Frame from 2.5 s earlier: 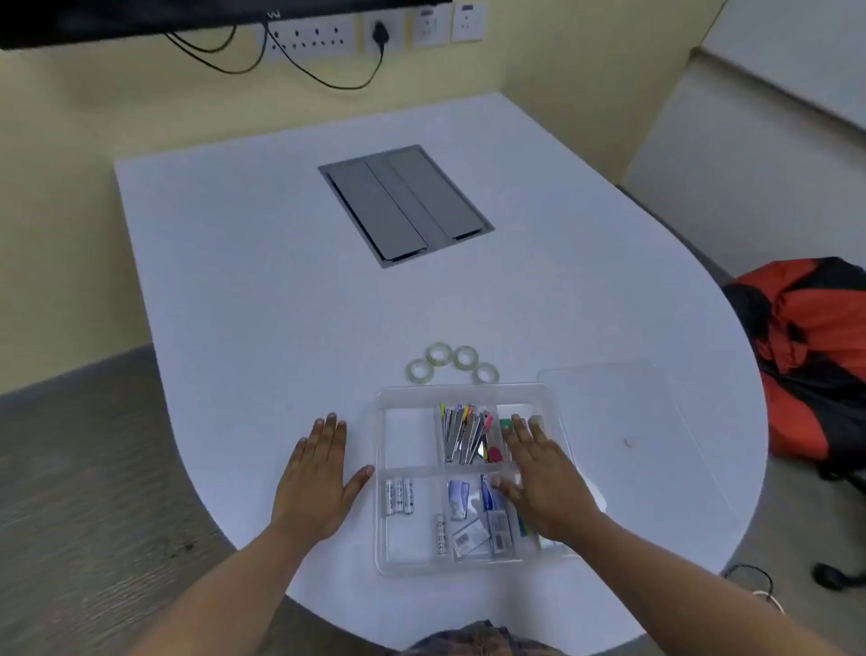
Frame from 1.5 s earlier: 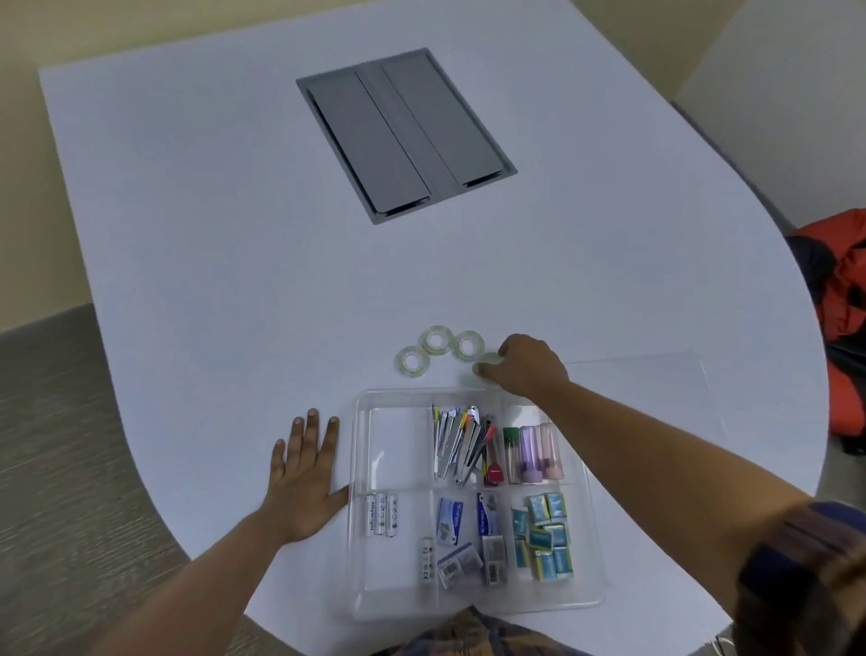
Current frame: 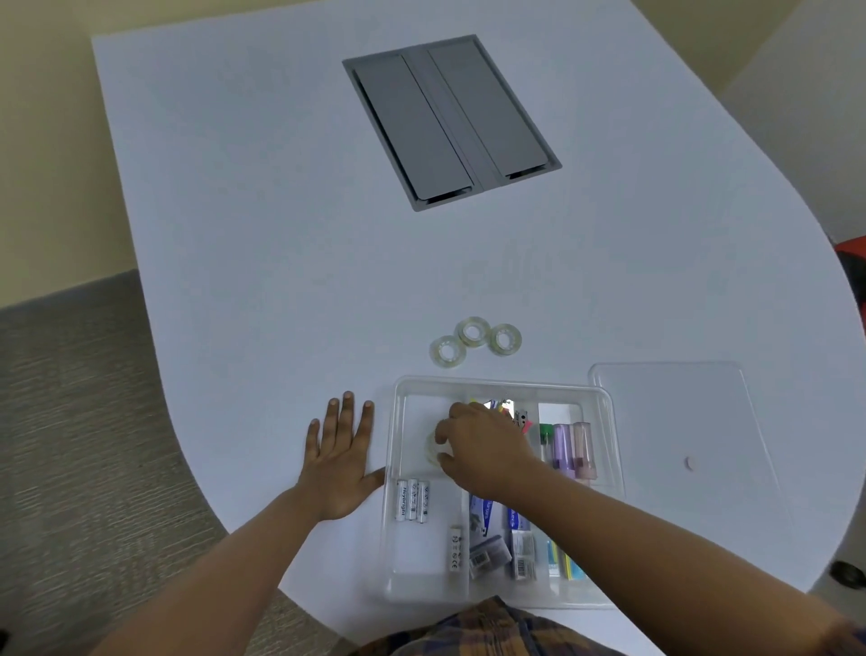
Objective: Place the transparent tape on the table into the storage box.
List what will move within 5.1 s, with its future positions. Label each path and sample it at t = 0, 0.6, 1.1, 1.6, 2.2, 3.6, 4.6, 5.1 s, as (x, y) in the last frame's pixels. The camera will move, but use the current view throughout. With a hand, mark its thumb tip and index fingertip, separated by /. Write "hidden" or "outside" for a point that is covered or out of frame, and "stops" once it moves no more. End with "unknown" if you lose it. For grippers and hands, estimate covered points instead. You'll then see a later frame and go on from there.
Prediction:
transparent tape roll: (505, 339) (504, 338) (511, 335) (442, 418) (445, 444) (447, 443) hidden hidden
transparent tape roll: (448, 352) (448, 352) (448, 352) (448, 352) (448, 352) (451, 338) (440, 441) (440, 441)
left hand: (390, 468)/(362, 401) (392, 477)/(364, 403) (392, 475)/(365, 402) (393, 477)/(366, 402) (392, 473)/(361, 401) (466, 356)/(455, 314) (475, 352)/(464, 323) (475, 349)/(483, 302)
right hand: (442, 447)/(444, 437) (511, 351)/(521, 326) (511, 349)/(521, 323) (452, 440)/(445, 422) (453, 451)/(443, 429) (496, 429)/(509, 375) stops

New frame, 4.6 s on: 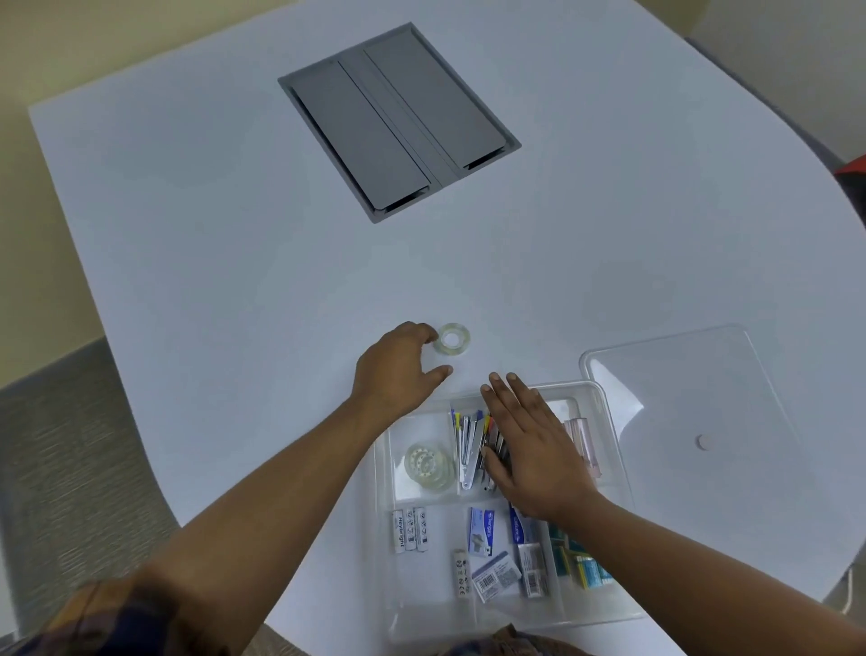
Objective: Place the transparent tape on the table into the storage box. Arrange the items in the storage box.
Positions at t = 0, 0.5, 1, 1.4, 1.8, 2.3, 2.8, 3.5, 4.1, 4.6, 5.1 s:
transparent tape roll: (428, 465) (428, 465) (428, 465) (428, 465) (428, 465) (425, 459) (425, 453) (406, 438) (405, 438) (403, 444) (406, 447)
transparent tape roll: (452, 338) (454, 342) (433, 387) (434, 446) (417, 429) (417, 429) (417, 429) (405, 429) (402, 438) (406, 444) (410, 446)
left hand: (449, 366)/(434, 336) (453, 359)/(454, 307) (453, 404)/(428, 350) (458, 461)/(424, 417) (358, 460)/(325, 430) (365, 480)/(324, 432) stops
right hand: (486, 442)/(489, 384) (486, 442)/(489, 384) (485, 442)/(488, 384) (483, 443)/(488, 383) (471, 441)/(472, 396) (416, 458)/(420, 421) (417, 462)/(428, 432) (399, 448)/(406, 416) (398, 453)/(396, 410) (399, 457)/(395, 418) (397, 462)/(408, 425)

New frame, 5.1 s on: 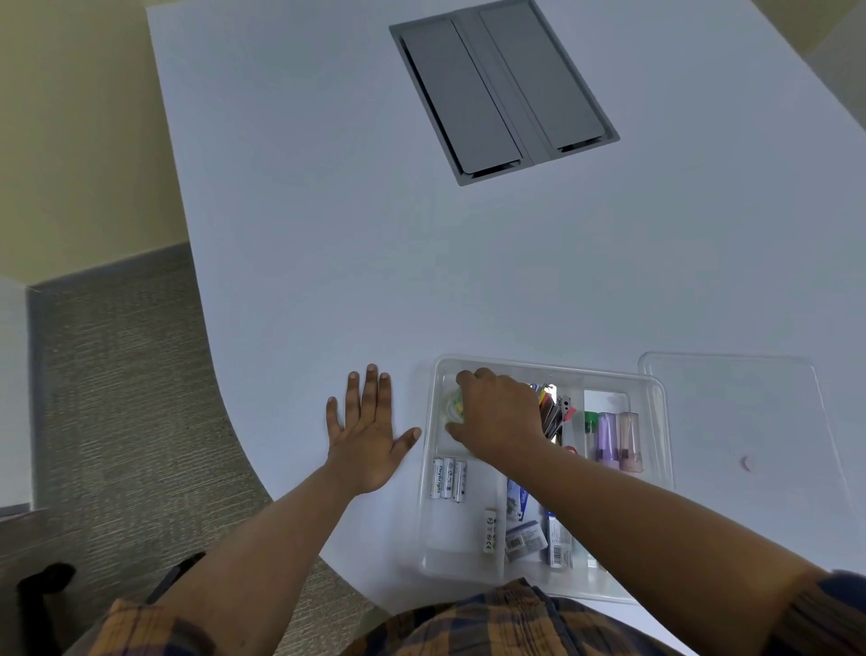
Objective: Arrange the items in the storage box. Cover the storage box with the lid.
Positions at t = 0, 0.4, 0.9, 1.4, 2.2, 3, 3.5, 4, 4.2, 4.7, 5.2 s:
clear plastic lid with red dot: (744, 464) (744, 464) (744, 464) (744, 464) (744, 464) (744, 464) (744, 464) (744, 464) (751, 467) (817, 439) (860, 363)
left hand: (416, 425)/(379, 374) (416, 425)/(379, 374) (415, 425)/(379, 375) (415, 425)/(379, 374) (415, 426)/(378, 376) (415, 425)/(378, 374) (417, 412)/(382, 369) (642, 517)/(651, 442) (710, 548)/(713, 473) (758, 509)/(742, 443) (680, 394)/(645, 331)
right hand: (448, 414)/(465, 383) (450, 409)/(465, 374) (451, 404)/(468, 380) (466, 409)/(465, 375) (497, 425)/(498, 415) (481, 419)/(485, 405) (577, 486)/(579, 433) (699, 598)/(688, 556) (682, 586)/(683, 565) (797, 543)/(804, 540) outside

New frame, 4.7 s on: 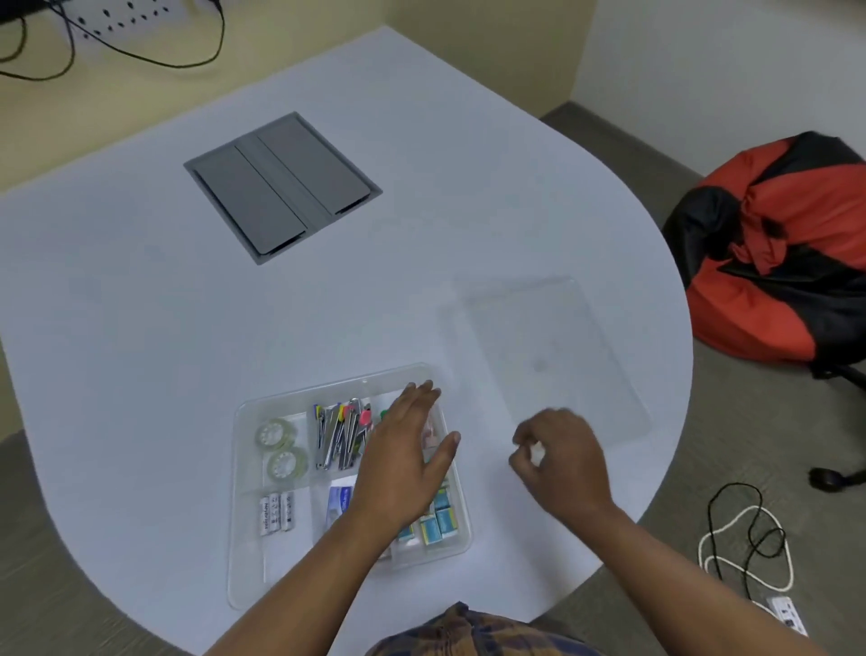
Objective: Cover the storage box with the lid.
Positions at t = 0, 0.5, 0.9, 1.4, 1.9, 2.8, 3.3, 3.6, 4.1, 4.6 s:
clear plastic lid with red dot: (544, 364) (475, 298) (364, 362) (356, 452) (355, 471) (352, 446) (359, 458) (367, 438) (365, 439) (358, 422)
clear compartment storage box with stationery: (344, 482) (344, 482) (344, 482) (344, 482) (344, 482) (344, 482) (350, 469) (356, 449) (355, 448) (351, 431)
left hand: (454, 431)/(438, 385) (344, 363)/(311, 327) (213, 386)/(218, 368) (213, 458)/(210, 448) (239, 466)/(223, 445) (253, 528)/(245, 417) (259, 481)/(252, 474) (268, 473)/(244, 422) (249, 496)/(248, 381) (256, 530)/(255, 410)
right hand: (528, 450)/(523, 444) (563, 259)/(540, 250) (443, 234)/(436, 202) (389, 376)/(413, 321) (394, 407)/(415, 356) (391, 454)/(408, 361) (437, 421)/(442, 426) (425, 400)/(450, 374) (402, 432)/(417, 340) (435, 493)/(416, 375)

